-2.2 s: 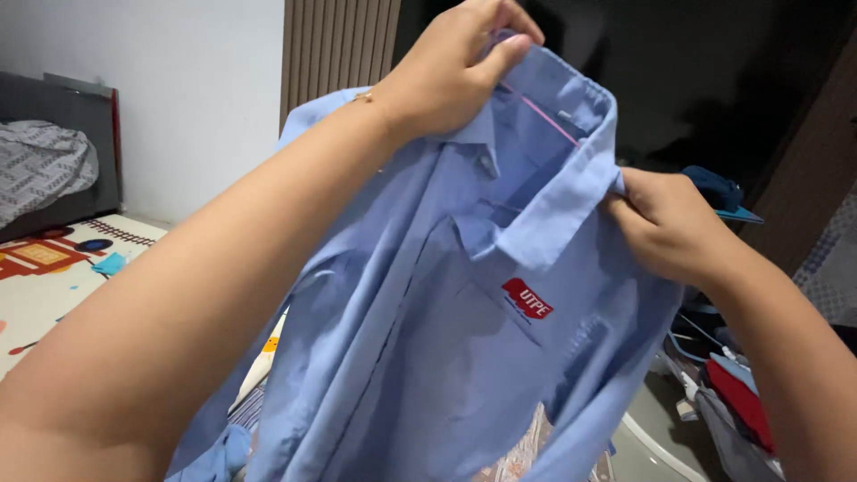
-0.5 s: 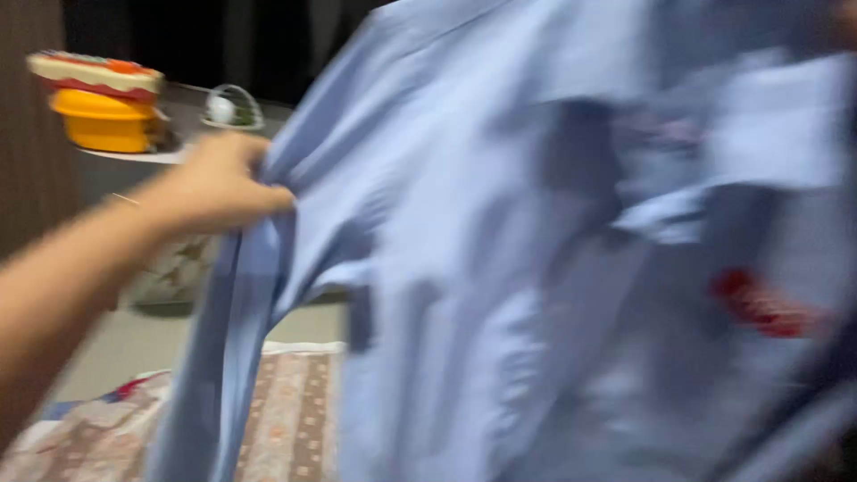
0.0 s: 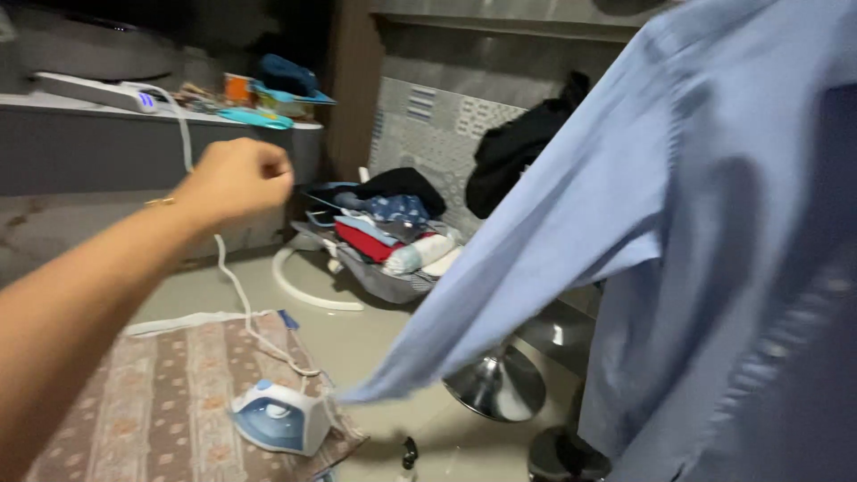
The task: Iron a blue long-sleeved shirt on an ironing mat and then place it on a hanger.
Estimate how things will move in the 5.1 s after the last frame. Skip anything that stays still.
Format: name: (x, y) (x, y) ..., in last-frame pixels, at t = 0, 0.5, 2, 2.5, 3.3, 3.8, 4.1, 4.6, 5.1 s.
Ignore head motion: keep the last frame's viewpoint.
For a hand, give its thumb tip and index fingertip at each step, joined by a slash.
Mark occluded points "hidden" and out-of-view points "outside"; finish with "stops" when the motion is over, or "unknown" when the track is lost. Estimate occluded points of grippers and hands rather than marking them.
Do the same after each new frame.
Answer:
blue long-sleeved shirt: (630, 296) (692, 329) (595, 377) hidden hidden hidden hidden hidden hidden
pink wire hanger: hidden (719, 125) (677, 218) hidden hidden hidden hidden hidden hidden
blue long-sleeved shirt: outside outside outside outside outside outside outside outside (19, 244)
left hand: (284, 181)/(282, 180) (227, 229)/(224, 226) (259, 359)/(263, 352) (130, 308)/(113, 233) unknown

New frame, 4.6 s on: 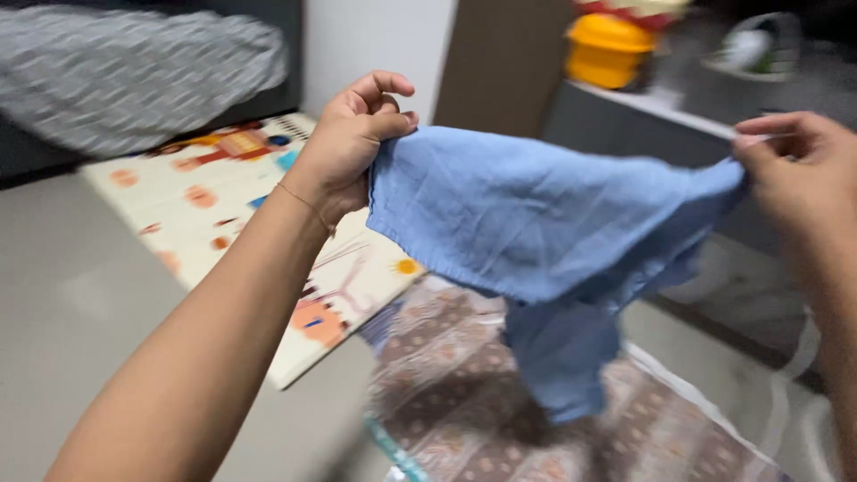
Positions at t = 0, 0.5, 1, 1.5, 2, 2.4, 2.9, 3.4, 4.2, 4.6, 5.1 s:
blue long-sleeved shirt: (549, 234) (827, 331) (833, 410) (736, 380) (730, 333) (755, 422) (587, 418) (575, 408) (583, 403) (588, 436) (581, 440)
blue and white iron: outside outside outside outside outside outside outside outside (729, 456) outside outside
left hand: (414, 122)/(411, 93) outside (665, 184)/(717, 60) (708, 145)/(705, 138) (466, 98)/(447, 117) (538, 261)/(571, 211) (575, 341)/(570, 346) (556, 332)/(554, 340) (566, 331)/(562, 339) (552, 357)/(548, 365) (560, 356)/(542, 361)
right hand: (742, 143)/(748, 129) outside outside (611, 362)/(651, 301) (850, 324)/(838, 303) (833, 318)/(820, 301) outside outside outside outside outside

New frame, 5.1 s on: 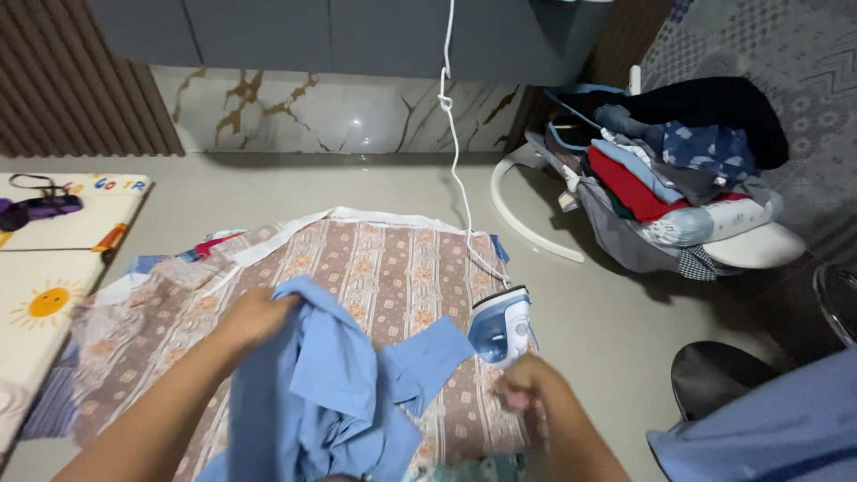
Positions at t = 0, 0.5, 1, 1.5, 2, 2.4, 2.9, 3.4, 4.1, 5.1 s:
blue long-sleeved shirt: (328, 388) (290, 280) (95, 317) (138, 328) (241, 290) (257, 294) (127, 265) outside (68, 265) (263, 318)
left hand: (294, 298)/(284, 312) (155, 23)/(184, 68) outside (48, 239)/(29, 246) (141, 98)/(222, 152) outside unknown
right hand: (497, 385)/(498, 389) (395, 278)/(393, 269) outside (469, 27)/(480, 27) (460, 140)/(464, 107) (455, 275)/(440, 236) (301, 373)/(283, 357) (152, 429)/(131, 447) (567, 57)/(570, 28) (299, 322)/(305, 325)

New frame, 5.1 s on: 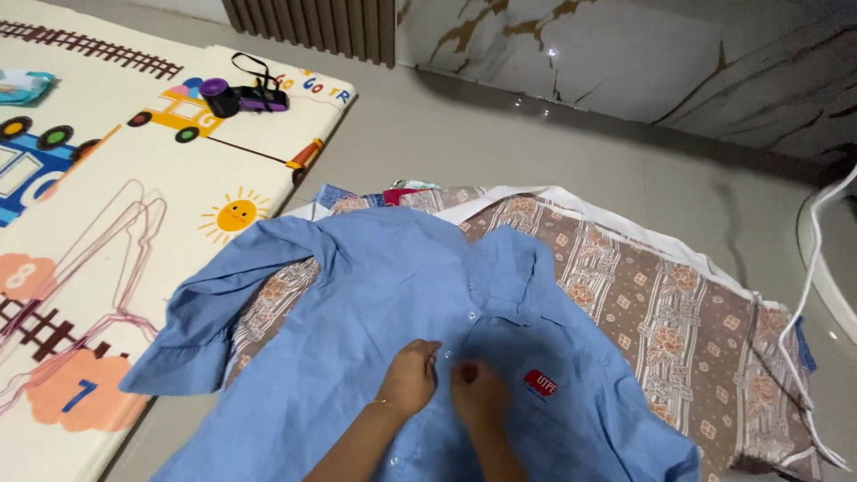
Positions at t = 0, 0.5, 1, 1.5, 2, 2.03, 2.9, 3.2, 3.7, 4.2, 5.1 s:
blue long-sleeved shirt: (415, 348) (421, 358) (427, 364) (427, 368) (433, 368) (433, 368) (423, 363) (422, 358) (426, 362) (434, 363) (435, 361)
left hand: (429, 355)/(440, 345) (446, 355)/(444, 354) (446, 360)/(452, 363) (449, 361)/(452, 364) (453, 361)/(452, 366) (454, 362)/(451, 367) (446, 361)/(452, 350) (447, 380)/(457, 350) (481, 327)/(479, 325) (479, 331)/(481, 329) (472, 327)/(481, 332)
right hand: (456, 365)/(461, 367) (460, 365)/(468, 379) (464, 368)/(465, 378) (467, 368)/(461, 368) (459, 366)/(458, 371) (459, 365)/(459, 370) (454, 367)/(456, 369) (455, 367)/(452, 375) (488, 337)/(494, 347) (488, 340)/(486, 348) (493, 330)/(491, 343)

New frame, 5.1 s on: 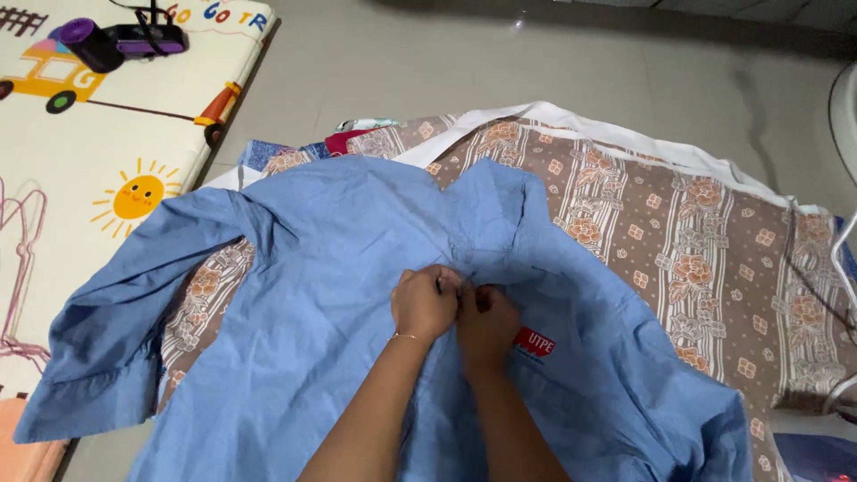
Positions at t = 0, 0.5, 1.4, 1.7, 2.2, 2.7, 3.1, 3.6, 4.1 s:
blue long-sleeved shirt: (408, 328) (408, 326) (410, 329) (410, 332) (406, 332) (409, 313) (429, 310) (406, 378) (394, 421)
left hand: (445, 283)/(456, 286) (452, 277)/(453, 277) (452, 276)/(457, 281) (447, 285)/(453, 291) (456, 300)/(457, 301) (483, 208)/(463, 211) (461, 198)/(448, 200) (359, 271)/(371, 274) (351, 324)/(367, 335)
right hand: (468, 283)/(468, 296) (471, 287)/(461, 292) (458, 285)/(458, 287) (457, 293)/(456, 297) (468, 298)/(464, 301) (539, 225)/(552, 226) (518, 210)/(532, 224) (558, 287)/(547, 297) (541, 349)/(538, 319)

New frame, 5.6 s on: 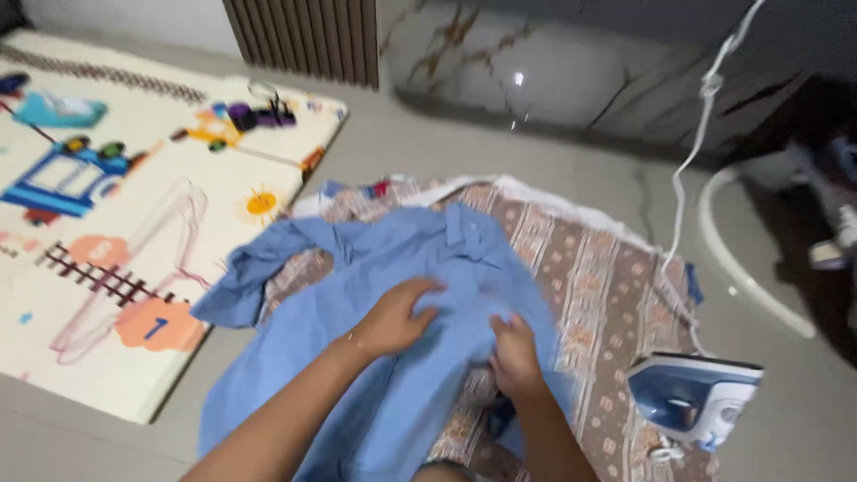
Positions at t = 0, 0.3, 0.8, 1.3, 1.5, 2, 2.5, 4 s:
blue long-sleeved shirt: (388, 335) (378, 377) (553, 457) (582, 481) (587, 445) (551, 222) (488, 54) (535, 287)
left hand: (434, 313)/(439, 291) (550, 253)/(536, 279) (413, 96)/(412, 11) (207, 364)/(180, 238) outside unknown
right hand: (491, 317)/(486, 308) (453, 314)/(470, 302) outside unknown

